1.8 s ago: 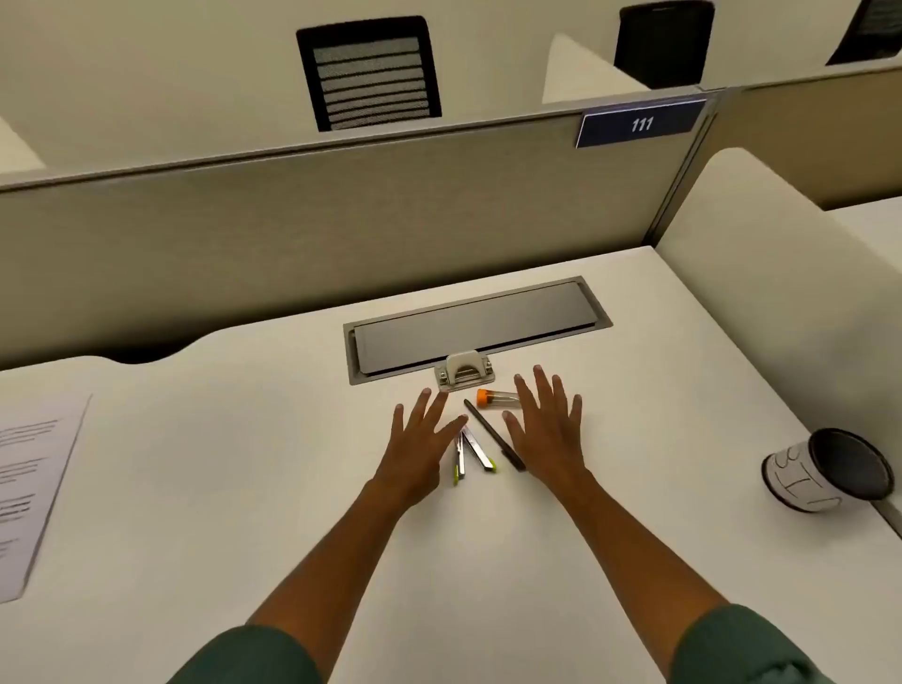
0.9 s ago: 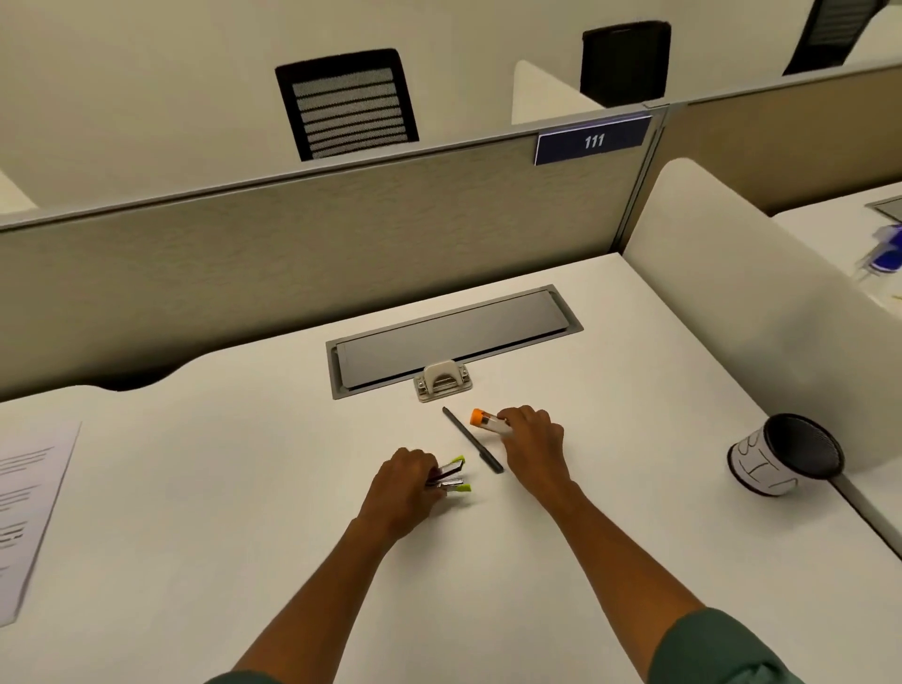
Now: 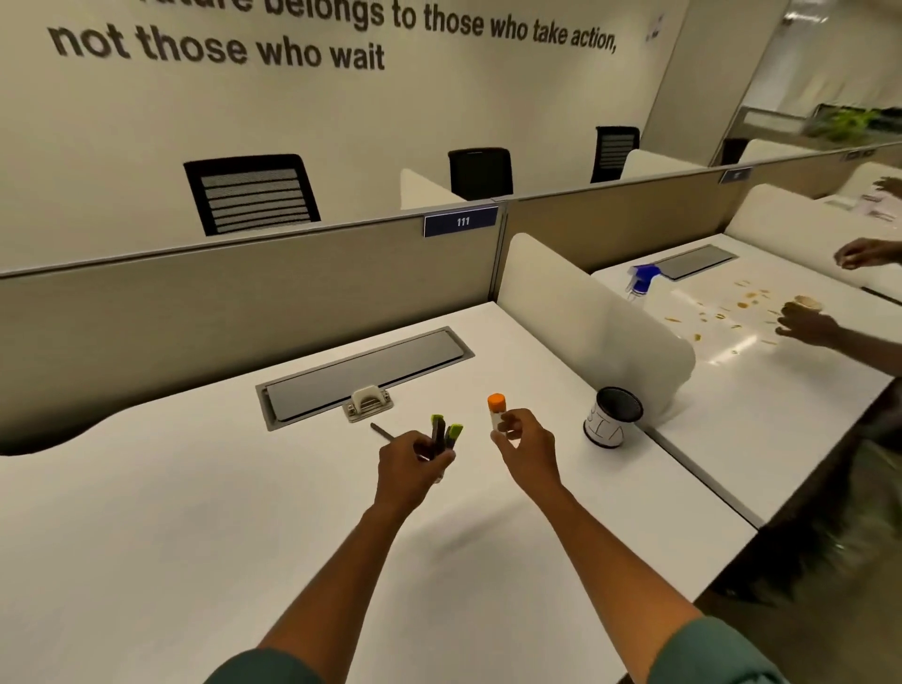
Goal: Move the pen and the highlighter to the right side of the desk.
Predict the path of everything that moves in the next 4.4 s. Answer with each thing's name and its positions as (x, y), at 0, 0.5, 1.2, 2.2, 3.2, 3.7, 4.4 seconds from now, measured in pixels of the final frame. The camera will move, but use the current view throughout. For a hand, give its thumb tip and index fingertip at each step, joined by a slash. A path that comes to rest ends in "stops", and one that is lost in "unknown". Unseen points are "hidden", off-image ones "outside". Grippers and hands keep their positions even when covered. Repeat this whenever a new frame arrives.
small silver stapler with green tips: (441, 437) (491, 381) (506, 359) stops
orange-capped glue stick: (499, 413) (538, 368) (540, 362) (537, 354) stops
black pen: (385, 433) (385, 433) (385, 433) (385, 433) (385, 433) (391, 441) (499, 396)
left hand: (453, 454)/(434, 453) (503, 396)/(488, 391) (515, 368)/(506, 361) (518, 360)/(505, 349) (428, 421)/(390, 410) (381, 476)/(343, 465) (461, 424)/(431, 400)
right hand: (495, 433)/(502, 423) (533, 383)/(539, 375) (538, 368)/(541, 367) (533, 368)/(544, 358) (436, 418)/(440, 395) (404, 449)/(396, 441) (511, 407)/(504, 399)

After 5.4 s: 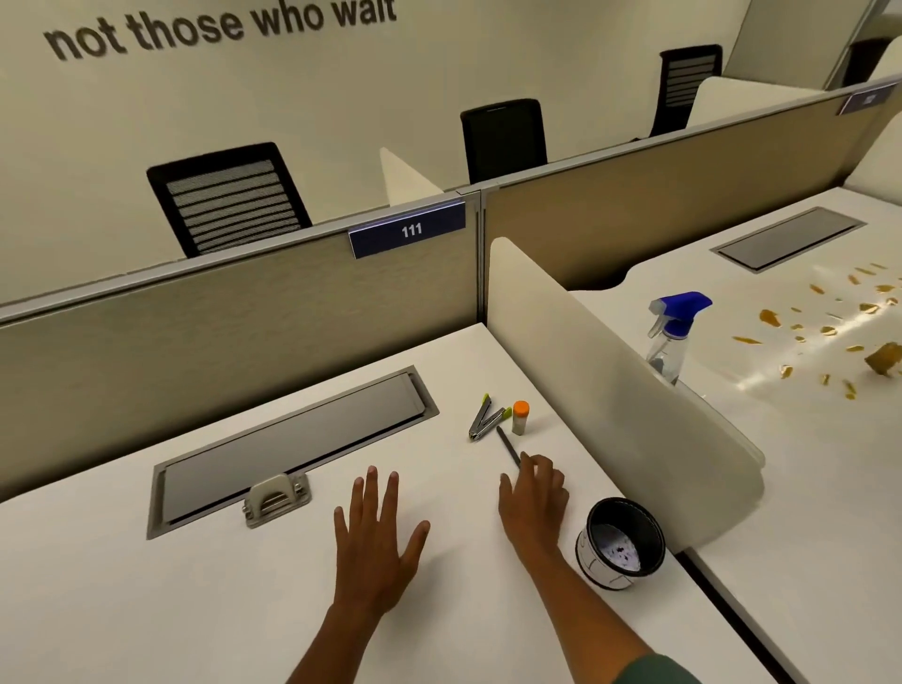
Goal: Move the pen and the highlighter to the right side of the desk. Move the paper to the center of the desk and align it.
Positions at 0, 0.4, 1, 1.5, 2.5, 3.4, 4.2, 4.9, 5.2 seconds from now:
left hand: (422, 523)/(389, 473) (366, 547)/(323, 490) outside/(98, 632) outside outside outside outside outside outside
right hand: (507, 478)/(525, 461) (434, 512)/(466, 456) (252, 637)/(305, 538) outside/(98, 623) outside outside outside outside outside

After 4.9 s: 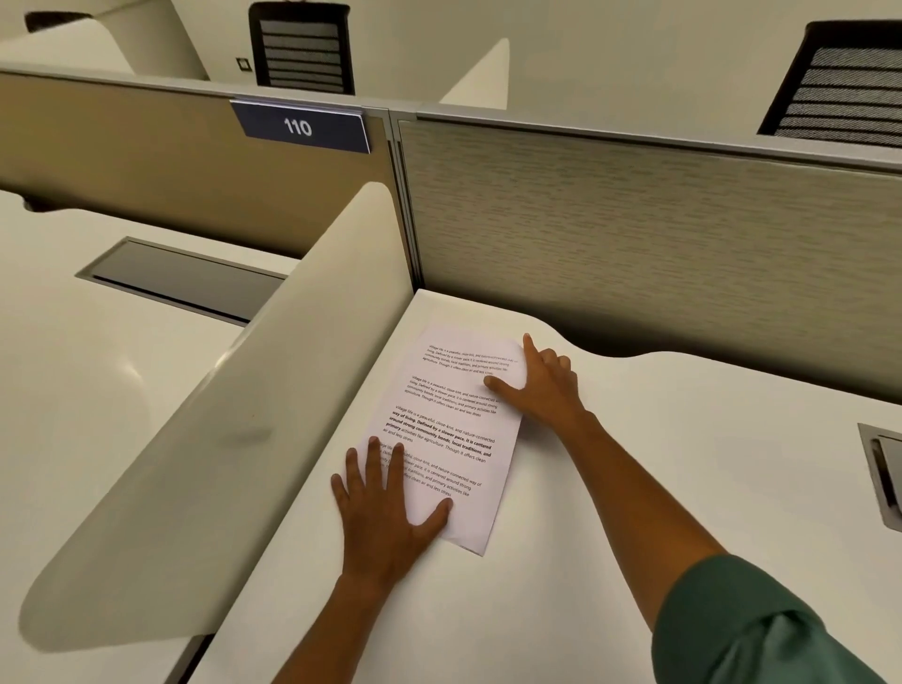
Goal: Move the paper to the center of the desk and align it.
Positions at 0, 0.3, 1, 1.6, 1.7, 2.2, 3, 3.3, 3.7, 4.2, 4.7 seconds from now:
printed paper sheets: (448, 430) (449, 429) (465, 456) (606, 526) (646, 549) outside outside outside outside outside outside
left hand: (447, 504)/(398, 453) (447, 503)/(397, 453) (414, 489)/(361, 449) (521, 582)/(523, 586) (569, 619)/(575, 615) outside outside outside outside outside outside
right hand: (488, 379)/(528, 335) (495, 376)/(560, 343) (513, 473)/(515, 477) (656, 576)/(659, 568) (695, 607)/(698, 595) outside outside outside outside outside outside

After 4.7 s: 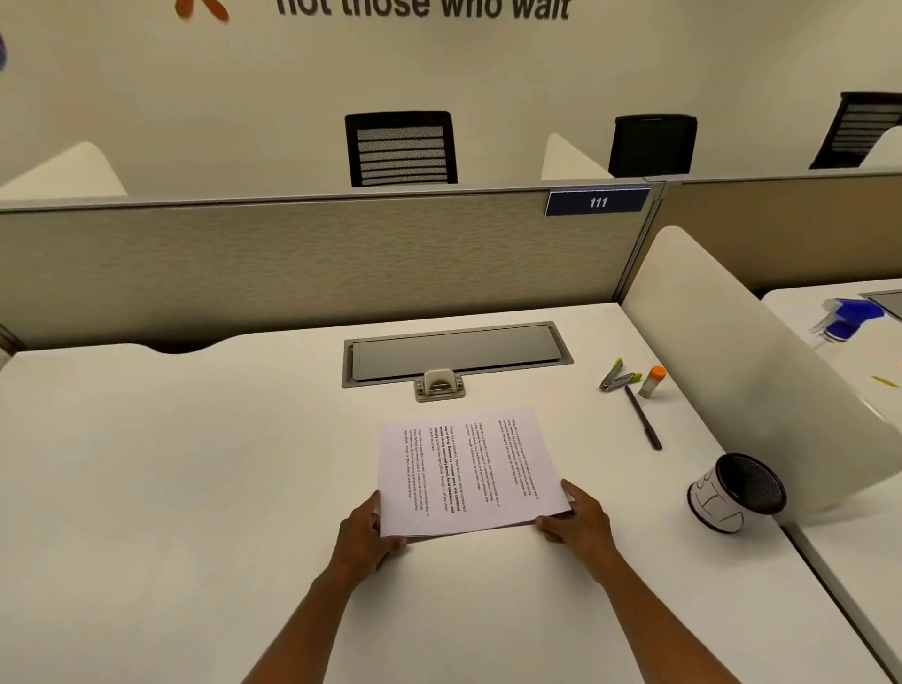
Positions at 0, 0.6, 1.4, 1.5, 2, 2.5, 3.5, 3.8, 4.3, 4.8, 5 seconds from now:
printed paper sheets: (468, 468) (466, 469) (469, 462) (467, 461) (465, 455) (456, 446) stops
left hand: (402, 541)/(396, 496) (394, 500)/(372, 490) (390, 496)/(382, 475) (392, 487)/(378, 473) (389, 478)/(376, 457) (380, 467)/(367, 448) (374, 469)/(362, 449) (376, 466)/(364, 447) (376, 462)/(364, 443) (373, 466)/(364, 447) (377, 458)/(363, 441)
right hand: (536, 524)/(553, 486) (560, 487)/(558, 487) (557, 463)/(555, 454) (557, 463)/(553, 453) (556, 463)/(553, 451) (546, 454)/(544, 443) (540, 453)/(539, 443) (541, 451)/(541, 441) stops

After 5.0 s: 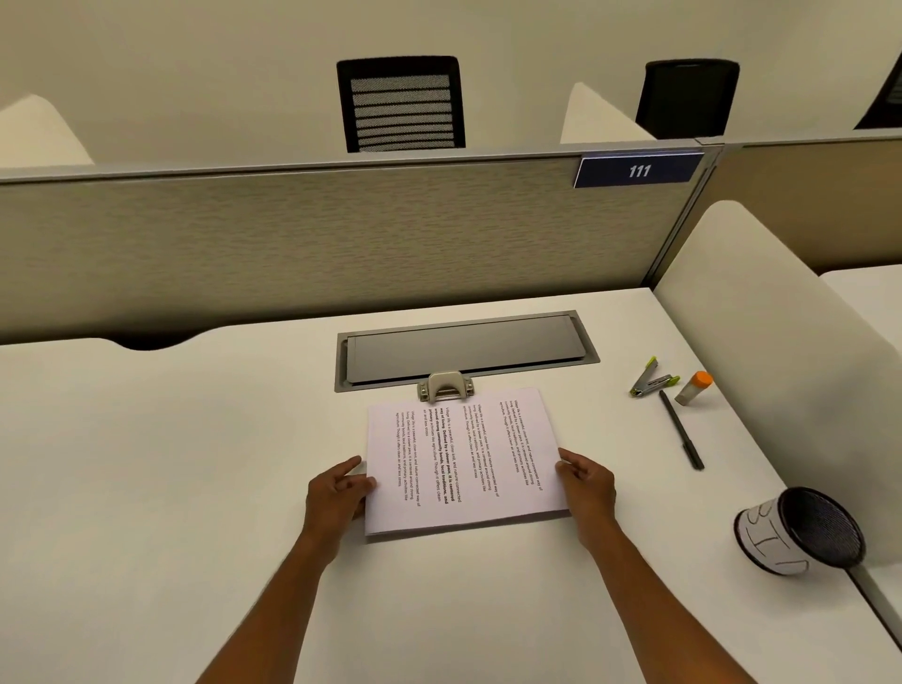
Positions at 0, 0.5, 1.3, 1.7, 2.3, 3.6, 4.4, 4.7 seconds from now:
left hand: (374, 483)/(358, 460) (372, 477)/(370, 454) (370, 476)/(363, 448) (369, 474)/(361, 443) (368, 460)/(356, 436) (361, 457)/(352, 435) (395, 430)/(385, 408) (427, 406)/(426, 394)
right hand: (562, 464)/(564, 452) (561, 459)/(561, 447) (558, 455)/(558, 442) (554, 455)/(555, 440) (552, 452)/(554, 438) (548, 451)/(549, 438) stops

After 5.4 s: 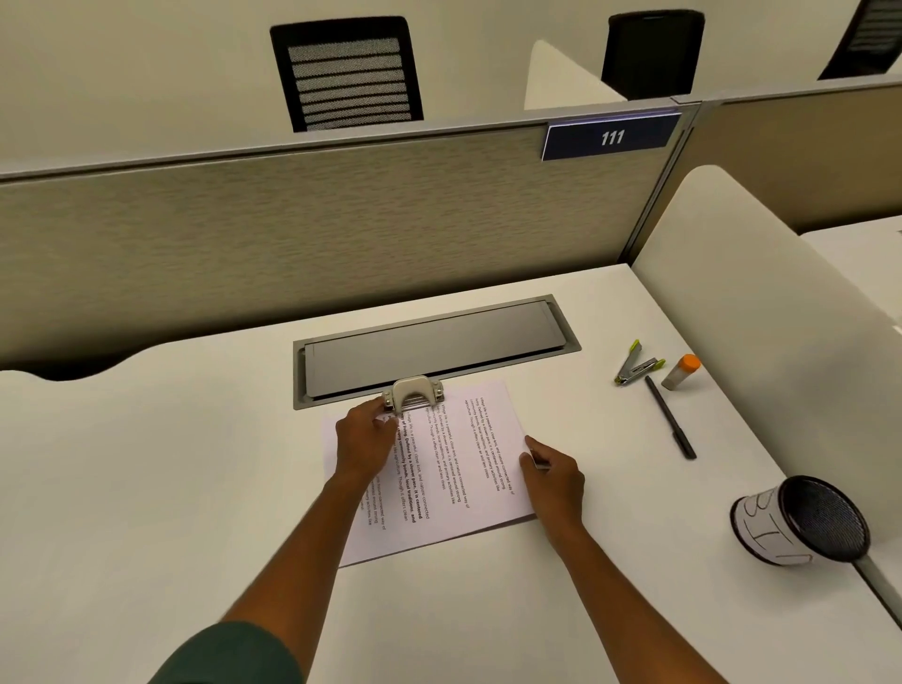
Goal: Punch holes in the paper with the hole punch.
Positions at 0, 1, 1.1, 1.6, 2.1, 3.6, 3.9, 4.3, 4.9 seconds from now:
left hand: (394, 415)/(396, 407) (388, 400)/(374, 384) (392, 389)/(376, 372) (417, 344)/(400, 331) (444, 351)/(419, 330) (437, 350)/(421, 320) stops
right hand: (528, 454)/(533, 438) (523, 446)/(532, 436) (520, 451)/(530, 437) (467, 485)/(487, 445) (460, 489)/(480, 451) stops

